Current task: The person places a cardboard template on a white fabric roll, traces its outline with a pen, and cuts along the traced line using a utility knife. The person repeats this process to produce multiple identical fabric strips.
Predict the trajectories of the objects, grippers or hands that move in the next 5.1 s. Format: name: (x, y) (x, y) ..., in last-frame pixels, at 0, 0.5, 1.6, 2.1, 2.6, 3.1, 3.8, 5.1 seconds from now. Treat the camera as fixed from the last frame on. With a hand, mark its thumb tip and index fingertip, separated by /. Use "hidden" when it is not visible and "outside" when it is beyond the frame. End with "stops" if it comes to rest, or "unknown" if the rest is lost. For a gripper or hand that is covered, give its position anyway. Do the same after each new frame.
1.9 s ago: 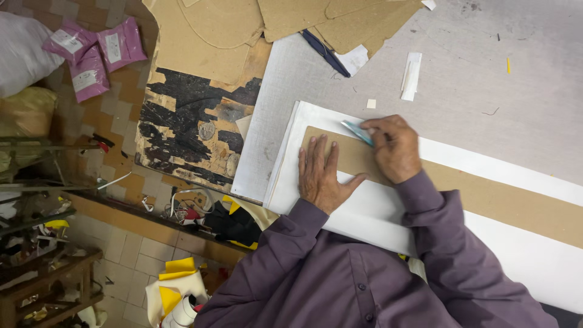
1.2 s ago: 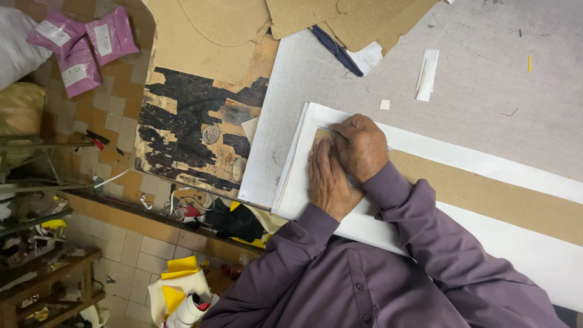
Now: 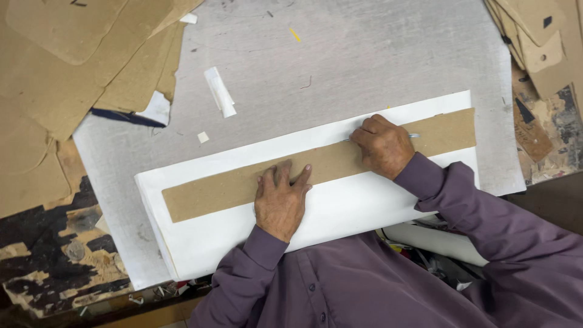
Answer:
teal utility knife: (412, 136) (467, 122) (487, 81) (472, 89) (464, 142) hidden hidden (216, 176)
long rectangular cardboard template: (323, 164) (323, 164) (323, 164) (323, 164) (336, 158) (310, 159) (299, 165) (306, 169)
left hand: (313, 187)/(312, 167) (334, 179)/(355, 159) (337, 178)/(357, 157) (346, 176)/(355, 156) (297, 190)/(292, 172) (225, 206)/(204, 193) (214, 203)/(182, 194) (214, 209)/(159, 202)
right hand: (362, 145)/(351, 138) (419, 132)/(408, 125) (454, 94)/(459, 88) (457, 96)/(461, 87) (435, 155)/(459, 124) (407, 143)/(402, 141) (392, 143)/(391, 143) (183, 193)/(164, 182)

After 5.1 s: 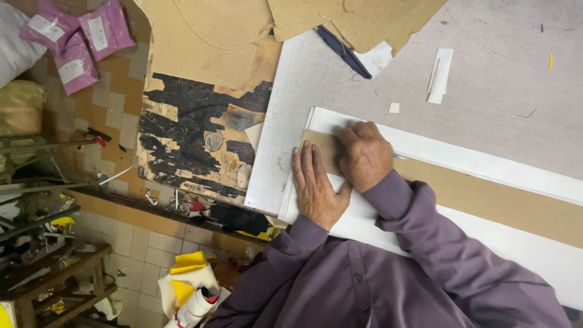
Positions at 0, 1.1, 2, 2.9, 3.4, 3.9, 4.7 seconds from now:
teal utility knife: (397, 156) outside outside outside outside outside outside
long rectangular cardboard template: (455, 191) (455, 191) (431, 193) (443, 204) stops
bunch of white fabric strips: hidden (475, 167) (523, 189) (520, 197) (540, 189) (526, 176) (525, 170)
left hand: (351, 181)/(313, 146) (357, 134)/(344, 119) (570, 252)/(577, 249) (575, 254)/(566, 250) outside outside outside
right hand: (346, 151)/(338, 131) outside outside outside outside outside outside

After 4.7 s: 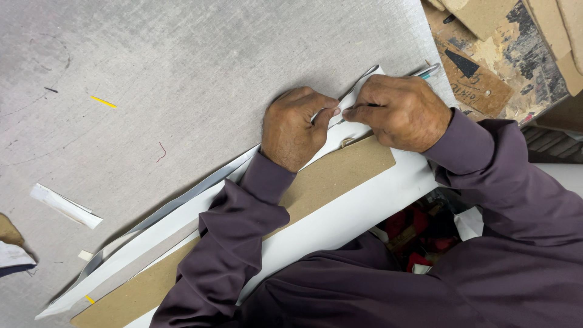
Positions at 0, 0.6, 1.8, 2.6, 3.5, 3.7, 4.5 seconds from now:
teal utility knife: (423, 74) (433, 70) (362, 85) hidden (338, 167) (382, 118) (388, 179)
long rectangular cardboard template: (273, 213) (273, 213) (273, 213) (273, 213) (273, 213) (273, 213) (220, 218)
bunch of white fabric strips: (210, 187) (211, 189) (225, 162) hidden outside stops
left hand: (332, 108)/(334, 104) (330, 106)/(331, 99) (156, 221)/(144, 198) (225, 246)/(188, 229) (222, 245)/(176, 239) (222, 246)/(177, 242) (187, 260)/(195, 259)
right hand: (366, 111)/(349, 114) (376, 111)/(356, 107) (321, 117)/(324, 60) unknown

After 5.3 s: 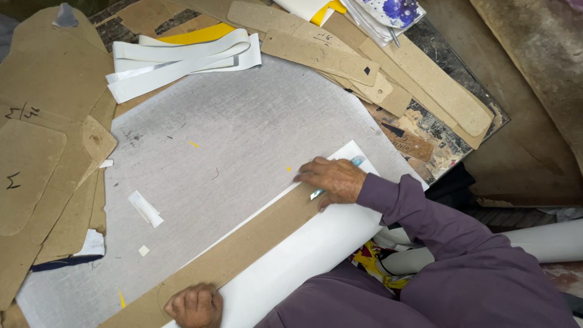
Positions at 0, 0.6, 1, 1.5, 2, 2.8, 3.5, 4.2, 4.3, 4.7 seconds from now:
teal utility knife: (335, 179) (467, 115) (457, 129) (394, 120) stops
long rectangular cardboard template: (239, 249) (354, 70) (400, 85) (373, 100) stops
large folded white fabric sheet: (269, 264) (269, 264) (269, 264) (271, 251) (269, 241) outside outside outside outside (322, 325)
left hand: (207, 281)/(212, 286) (225, 267)/(196, 258) (231, 266)/(197, 254) outside/(127, 323) (105, 314)/(98, 315) outside outside unknown
right hand: (320, 211)/(298, 180) (441, 115)/(446, 115) (426, 125)/(437, 113) (359, 174)/(371, 159) (369, 152)/(372, 147) (211, 326)/outside outside (400, 289)/(392, 289) (392, 273)/(385, 276) (405, 238)/(402, 241)

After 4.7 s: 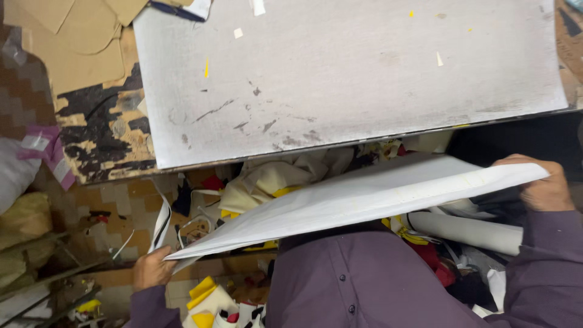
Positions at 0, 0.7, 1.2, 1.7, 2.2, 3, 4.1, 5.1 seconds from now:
large folded white fabric sheet: (355, 202) (303, 112) (313, 130) (309, 112) stops
left hand: (183, 247)/(178, 244) (160, 55)/(126, 63) (217, 61)/(181, 29) (264, 89)/(228, 45) (270, 91)/(229, 28) (268, 94)/(233, 43) (277, 83)/(240, 25) (289, 65)/outside
right hand: (501, 160)/(493, 163) (474, 13)/(483, 13) (467, 19)/(481, 15) (330, 67)/(348, 18) (388, 51)/outside (395, 50)/outside outside outside

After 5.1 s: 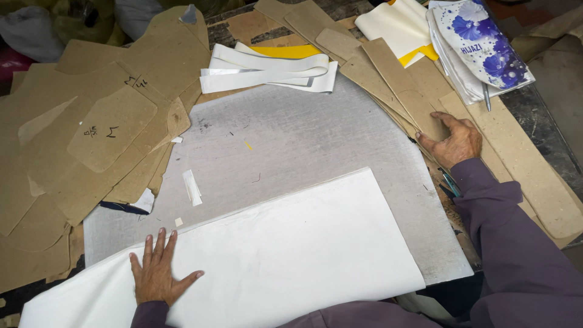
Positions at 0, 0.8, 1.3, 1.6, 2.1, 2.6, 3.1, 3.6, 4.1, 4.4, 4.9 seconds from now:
long rectangular cardboard template: (446, 132) (456, 136) (456, 126) (454, 127) (445, 132) (445, 128) (452, 129) (440, 131) (446, 117) stops
stack of narrow cardboard patterns: (378, 82) (394, 78) (399, 74) (397, 75) (387, 82) (389, 79) (393, 75) (379, 81) (390, 67) stops
right hand: (419, 138)/(434, 115) (434, 121)/(440, 101) (437, 115)/(441, 99) (434, 118)/(438, 102) (411, 134)/(432, 110) (423, 125)/(434, 106) (430, 118)/(439, 105) (409, 140)/(429, 115) (428, 116)/(439, 110) stops

